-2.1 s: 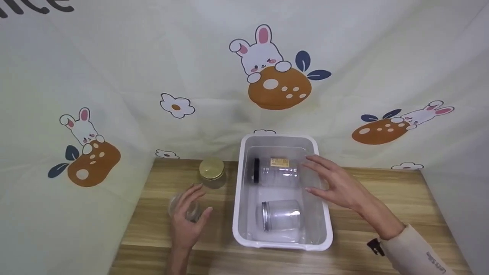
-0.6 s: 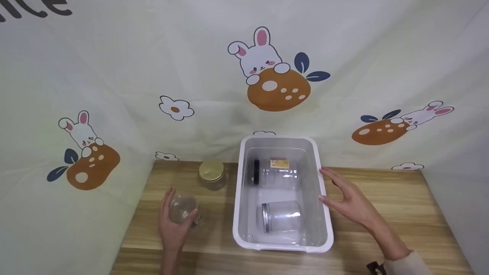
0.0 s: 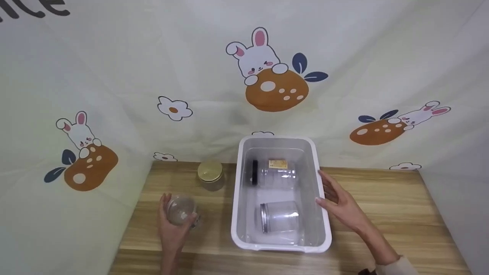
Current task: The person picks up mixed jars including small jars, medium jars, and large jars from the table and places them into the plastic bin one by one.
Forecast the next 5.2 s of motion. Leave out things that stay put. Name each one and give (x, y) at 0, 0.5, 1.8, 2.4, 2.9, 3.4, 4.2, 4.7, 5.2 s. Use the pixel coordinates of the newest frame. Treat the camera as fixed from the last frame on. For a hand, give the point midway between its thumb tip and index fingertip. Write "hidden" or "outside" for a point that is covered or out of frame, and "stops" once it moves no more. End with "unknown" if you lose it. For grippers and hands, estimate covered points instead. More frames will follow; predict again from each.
clear jar with blue label: (183, 212) (183, 211) (185, 209) (190, 204) (195, 199) (207, 195) (217, 185) (227, 177) (236, 172)
left hand: (177, 206) (177, 209) (179, 205) (186, 198) (192, 195) (205, 189) (214, 181) (224, 173) (234, 168)

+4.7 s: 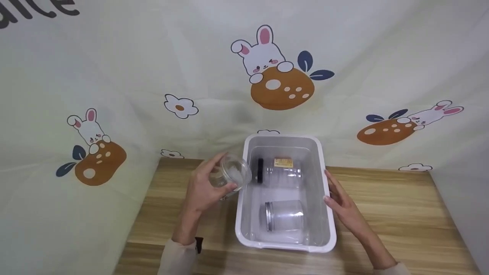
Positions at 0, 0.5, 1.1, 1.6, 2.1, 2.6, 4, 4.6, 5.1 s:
clear jar with blue label: (231, 175) (240, 170) (252, 165) (264, 166) (271, 166) (276, 169) (285, 177) (283, 177) (284, 183)
left hand: (229, 170) (238, 166) (253, 162) (269, 164) (276, 163) (284, 166) (298, 176) (295, 178) (294, 183)

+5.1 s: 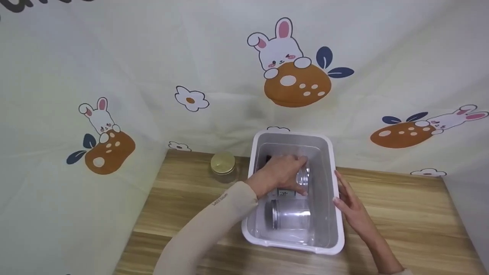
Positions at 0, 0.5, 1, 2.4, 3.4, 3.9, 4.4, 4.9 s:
clear jar with blue label: (293, 182) (291, 188) (296, 200) stops
left hand: (302, 182) (302, 186) (301, 190) (306, 174) (301, 160) (294, 156) (286, 152) (274, 150)

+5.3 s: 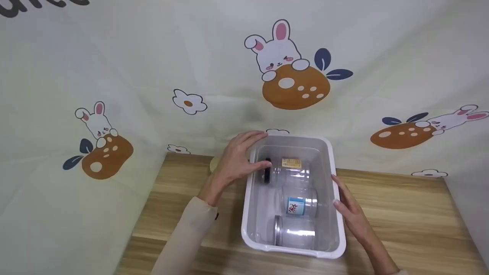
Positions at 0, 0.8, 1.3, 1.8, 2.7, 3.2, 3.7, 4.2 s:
left hand: (267, 152) (249, 147) (240, 149) (236, 152) (230, 156) (227, 156) (225, 158) (224, 159)

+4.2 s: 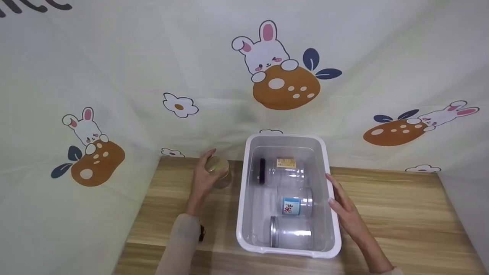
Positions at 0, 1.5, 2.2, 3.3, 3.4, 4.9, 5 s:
small jar with gold lid: (219, 171) (218, 170) (217, 169) (216, 162) (218, 161) (226, 155) (229, 154)
left hand: (218, 162) (218, 168) (216, 167) (216, 161) (217, 161) (228, 154) (230, 155)

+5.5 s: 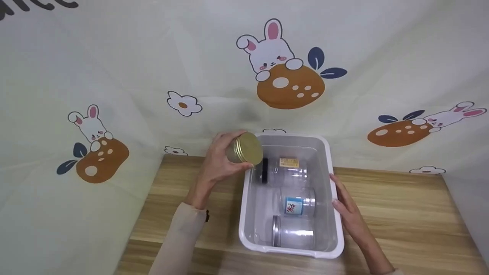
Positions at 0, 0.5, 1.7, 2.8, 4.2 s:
small jar with gold lid: (244, 150) (259, 149) (289, 158) (294, 175) (294, 179)
left hand: (249, 151) (264, 151) (295, 159) (300, 177) (299, 170)

